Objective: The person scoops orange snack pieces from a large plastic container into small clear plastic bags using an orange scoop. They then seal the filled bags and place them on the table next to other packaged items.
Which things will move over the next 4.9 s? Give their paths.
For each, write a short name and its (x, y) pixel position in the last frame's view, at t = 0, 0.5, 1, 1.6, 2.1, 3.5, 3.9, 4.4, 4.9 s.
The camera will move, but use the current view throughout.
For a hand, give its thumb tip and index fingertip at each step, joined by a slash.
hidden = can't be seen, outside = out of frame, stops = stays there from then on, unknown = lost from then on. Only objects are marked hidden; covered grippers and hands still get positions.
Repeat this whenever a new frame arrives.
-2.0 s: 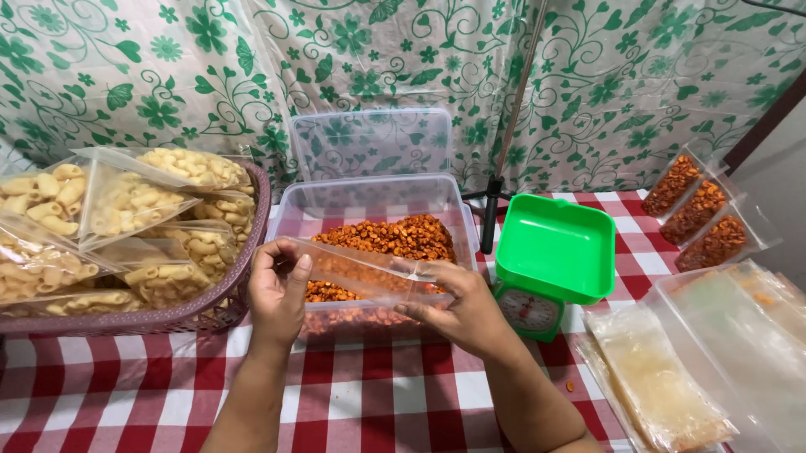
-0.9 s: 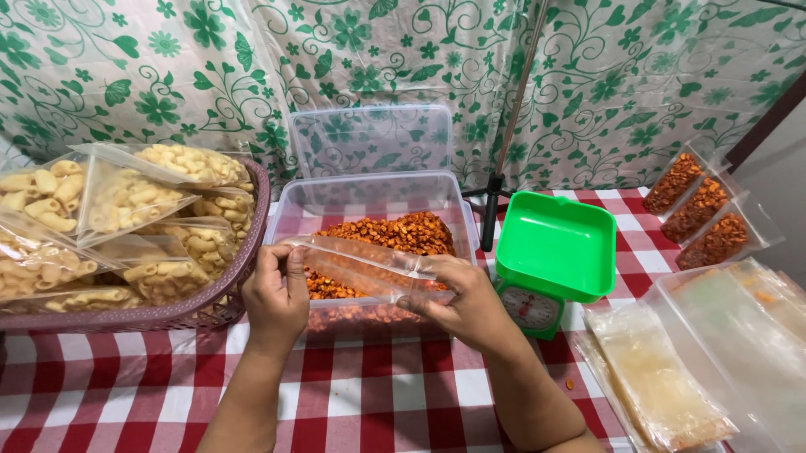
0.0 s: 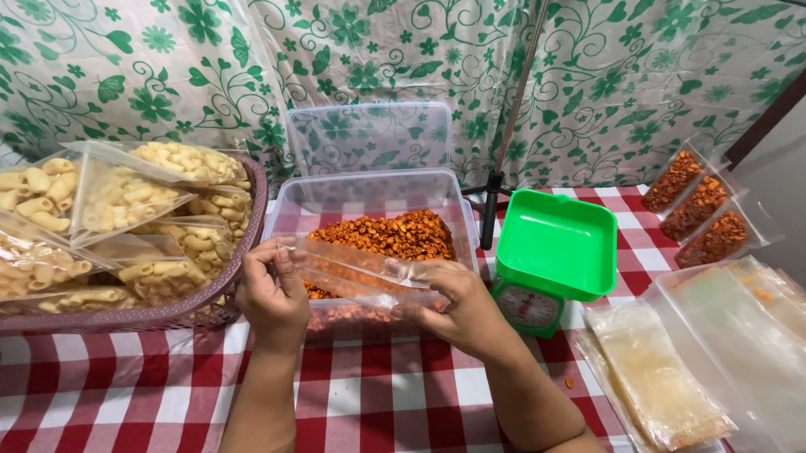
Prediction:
small clear plastic bag: (359, 272) (371, 257) (368, 266) (370, 266) (364, 268) (363, 255) stops
left hand: (281, 247)/(287, 258) (293, 257)/(302, 244) (314, 261)/(309, 268) (305, 258)/(297, 235) (285, 241)/(294, 252) (289, 237)/(308, 237) (297, 245)/(302, 243) stops
right hand: (393, 311)/(398, 280) (409, 298)/(408, 258) (399, 305)/(400, 265) (407, 305)/(413, 272) (402, 308)/(404, 272) (404, 294)/(402, 251) (399, 295)/(396, 253) stops

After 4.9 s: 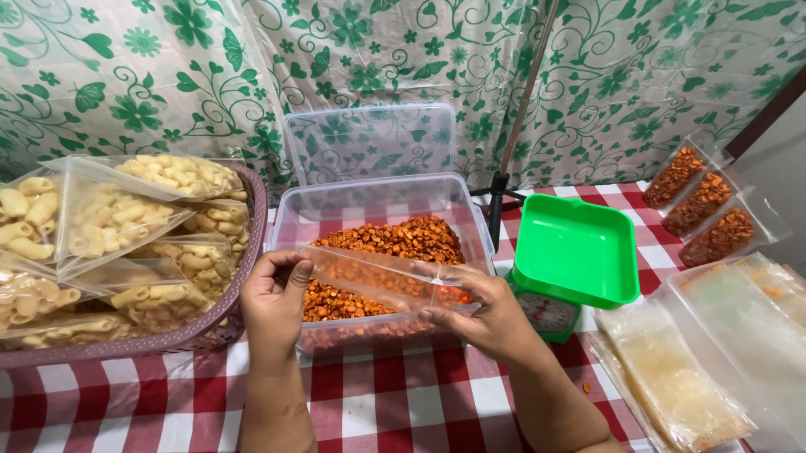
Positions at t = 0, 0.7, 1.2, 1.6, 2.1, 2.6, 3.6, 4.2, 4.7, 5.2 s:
small clear plastic bag: (380, 277) (380, 268) (377, 278) (382, 261) (384, 266) (385, 263) (374, 277) (374, 277) (378, 260) (334, 272)
left hand: (311, 260)/(305, 261) (304, 253)/(305, 252) (293, 252)/(295, 257) (293, 255)/(306, 245) (318, 260)/(318, 266) (323, 263)/(318, 266) (296, 250)/(299, 259) (293, 246)/(299, 259) (399, 302)/(343, 250) (406, 298)/(402, 278)
right hand: (418, 314)/(415, 272) (417, 311)/(418, 272) (412, 316)/(411, 271) (420, 306)/(419, 266) (425, 305)/(425, 266) (427, 308)/(431, 268) (413, 317)/(412, 279) (415, 317)/(415, 281) (414, 303)/(418, 275) (399, 330)/(397, 318)

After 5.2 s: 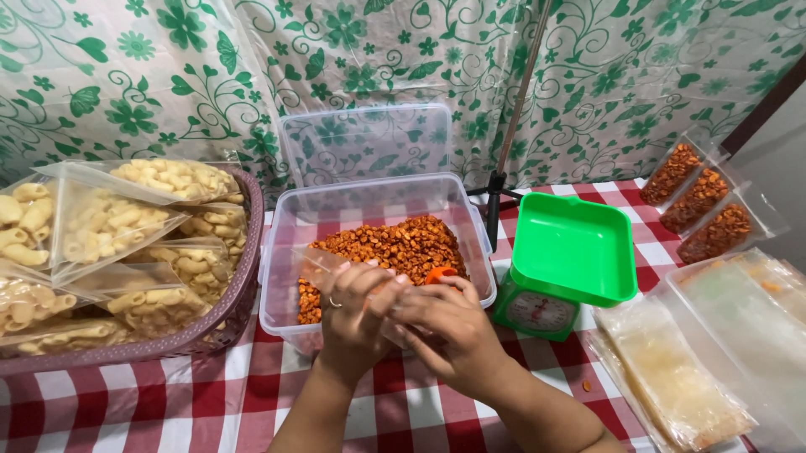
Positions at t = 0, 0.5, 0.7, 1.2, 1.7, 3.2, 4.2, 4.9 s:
orange plastic scoop: (441, 276) (441, 276) (441, 276) (430, 291) (425, 287) (416, 288) (425, 261) (454, 323)
left hand: (403, 300)/(398, 280) (387, 290)/(332, 247) (385, 286)/(340, 242) (386, 284)/(342, 240) (370, 281)/(321, 239) (379, 284)/(333, 240) (384, 281)/(338, 238) (378, 265)/(335, 236)
right hand: (396, 332)/(394, 320) (434, 336)/(428, 285) (445, 322)/(441, 306) (441, 314)/(437, 301) (432, 290)/(427, 285) (425, 285)/(426, 290) (420, 282)/(432, 291) (421, 290)/(429, 294)

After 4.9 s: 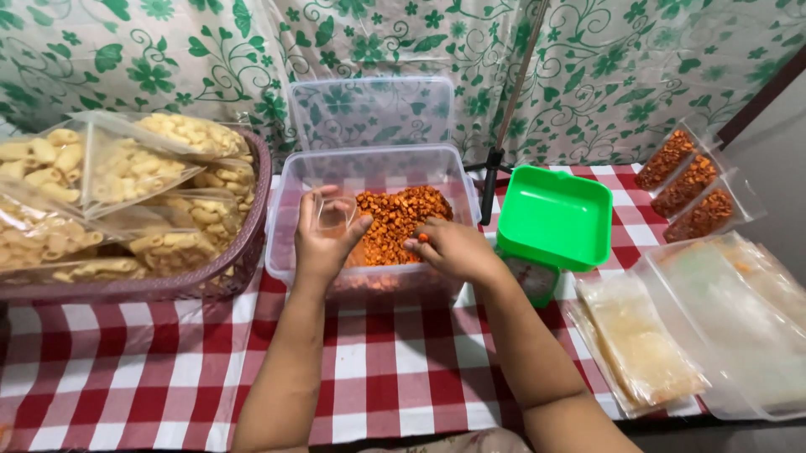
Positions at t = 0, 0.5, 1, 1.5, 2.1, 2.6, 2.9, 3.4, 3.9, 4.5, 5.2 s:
small clear plastic bag: (334, 216) (336, 216) (315, 231) (345, 301) (369, 299) (373, 295) (373, 294) (372, 294) (373, 291) stops
orange plastic scoop: (423, 237) (424, 238) (421, 246) (364, 193) (328, 190) (327, 180) (327, 174) (326, 163) (342, 161) (368, 158) hidden
left hand: (374, 218)/(336, 190) (375, 220)/(338, 190) (352, 241)/(298, 185) (363, 310)/(357, 263) (382, 299)/(384, 261) (393, 290)/(387, 259) (393, 293)/(386, 265) (393, 292)/(385, 261) (395, 290)/(387, 260) (395, 295)/(384, 265) (401, 298)/(386, 261)
right hand: (412, 243)/(419, 250) (412, 246)/(420, 249) (413, 251)/(417, 252) (372, 217)/(360, 209) (332, 216)/(319, 213) (331, 241)/(339, 237) (368, 244)/(371, 245) (317, 194)/(323, 192) (328, 251)/(335, 245) (379, 156)/(381, 158) (339, 248)/(351, 244)

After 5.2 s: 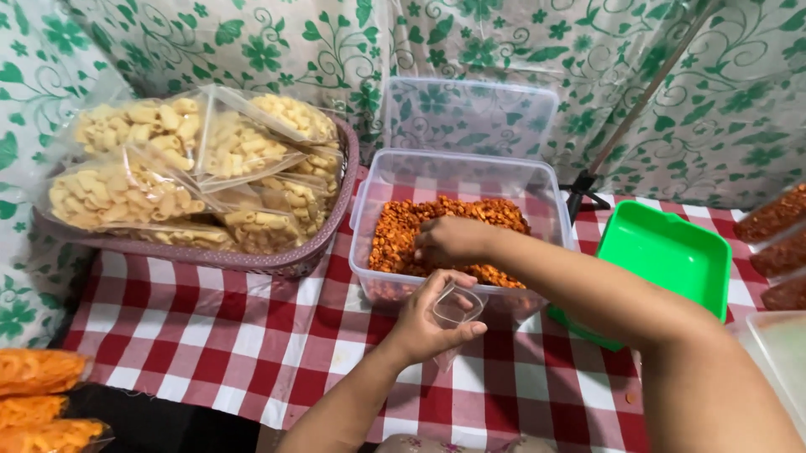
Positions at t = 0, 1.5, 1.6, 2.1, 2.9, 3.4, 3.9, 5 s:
small clear plastic bag: (455, 315) (454, 310) (456, 311) (454, 312) (454, 311) (456, 312) (469, 318) (493, 312)
orange plastic scoop: hidden (406, 251) (415, 251) (451, 198) (488, 217) (509, 228) (514, 213) (523, 244)
left hand: (483, 332)/(467, 288) (481, 337)/(463, 292) (481, 337)/(463, 292) (479, 330)/(462, 291) (479, 327)/(465, 290) (480, 328)/(467, 292) (496, 347)/(478, 308) (533, 306)/(513, 275)
right hand: (411, 259)/(421, 256) (424, 254)/(428, 260) (446, 255)/(451, 262) (480, 222)/(474, 217) (426, 251)/(430, 250) (536, 274)/(528, 265) (527, 245)/(519, 235) (513, 239)/(517, 255)

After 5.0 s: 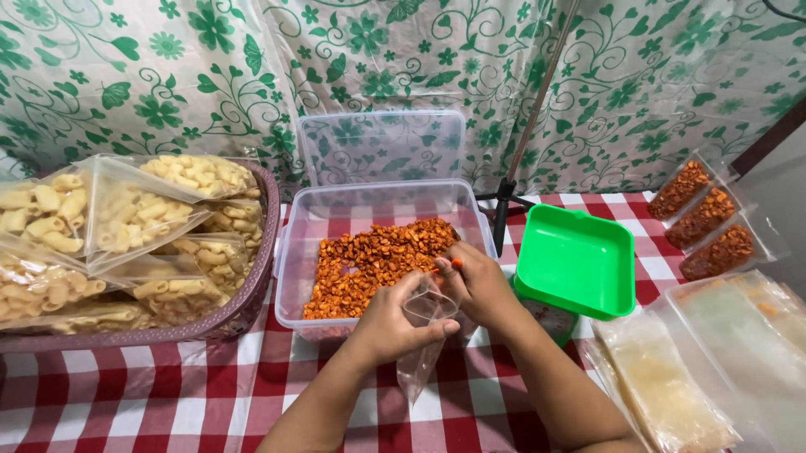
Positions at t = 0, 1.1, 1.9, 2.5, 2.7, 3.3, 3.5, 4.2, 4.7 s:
left hand: (457, 331)/(439, 300) (459, 328)/(437, 300) (460, 323)/(439, 299) (462, 328)/(440, 303) (462, 324)/(439, 298) stops

